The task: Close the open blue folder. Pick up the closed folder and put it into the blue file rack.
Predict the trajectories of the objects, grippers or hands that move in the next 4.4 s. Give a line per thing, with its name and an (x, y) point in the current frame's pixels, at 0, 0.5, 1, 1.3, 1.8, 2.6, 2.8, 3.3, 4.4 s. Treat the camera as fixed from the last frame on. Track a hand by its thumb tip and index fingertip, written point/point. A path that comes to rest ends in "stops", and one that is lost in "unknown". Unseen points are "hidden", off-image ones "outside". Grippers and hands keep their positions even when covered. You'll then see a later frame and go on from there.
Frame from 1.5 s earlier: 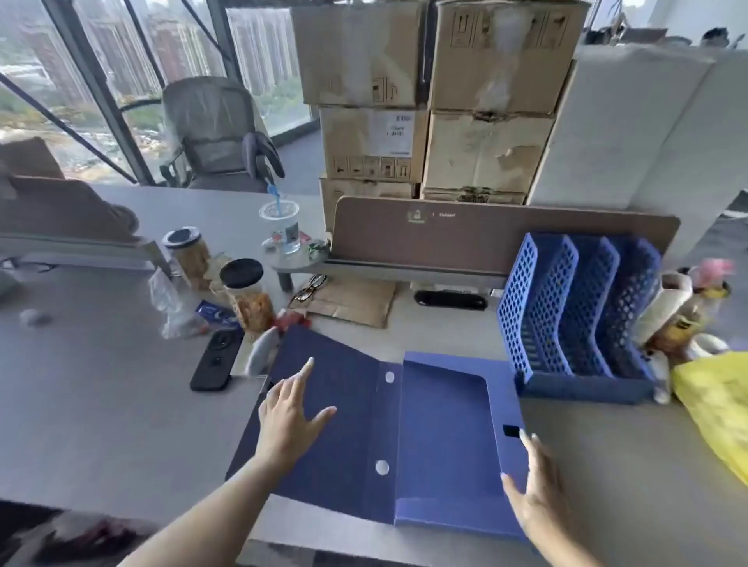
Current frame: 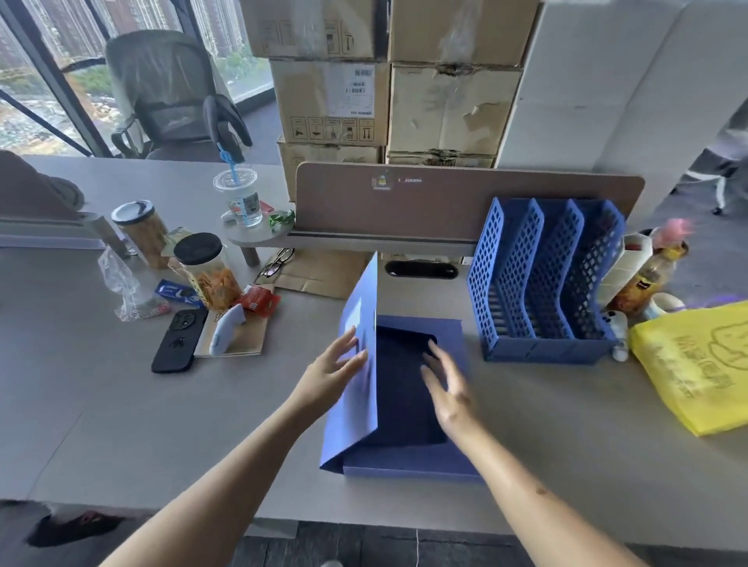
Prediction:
blue box folder: (392, 392) (405, 385) (416, 390) (417, 393) (416, 392) (396, 369) (415, 347) (506, 278) (563, 224)
left hand: (369, 354)/(357, 328) (400, 391)/(366, 361) (425, 414)/(386, 364) (426, 418)/(390, 366) (425, 420)/(392, 366) (388, 403)/(361, 337) (405, 384)/(381, 316) (473, 326)/(460, 231) (569, 226)/(553, 148)
right hand: (422, 366)/(426, 340) (439, 400)/(446, 355) (462, 422)/(474, 392) (461, 424)/(473, 399) (460, 404)/(474, 382) (439, 376)/(468, 357) (452, 353)/(482, 341) (558, 299)/(590, 269) (547, 259)/(588, 252)

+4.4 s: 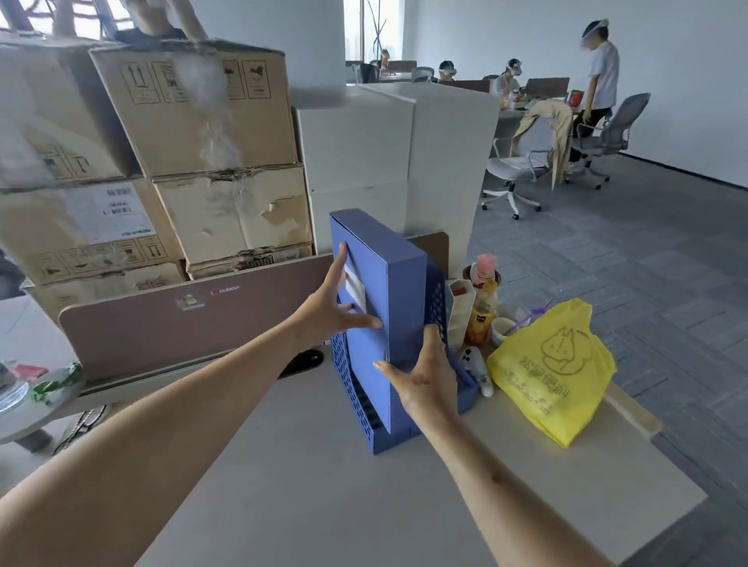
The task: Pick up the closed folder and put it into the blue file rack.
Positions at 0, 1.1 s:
blue box folder: (380, 318) (367, 339)
left hand: (384, 322)/(347, 243) (370, 382)/(347, 304)
right hand: (377, 359)/(412, 337) (366, 398)/(390, 383)

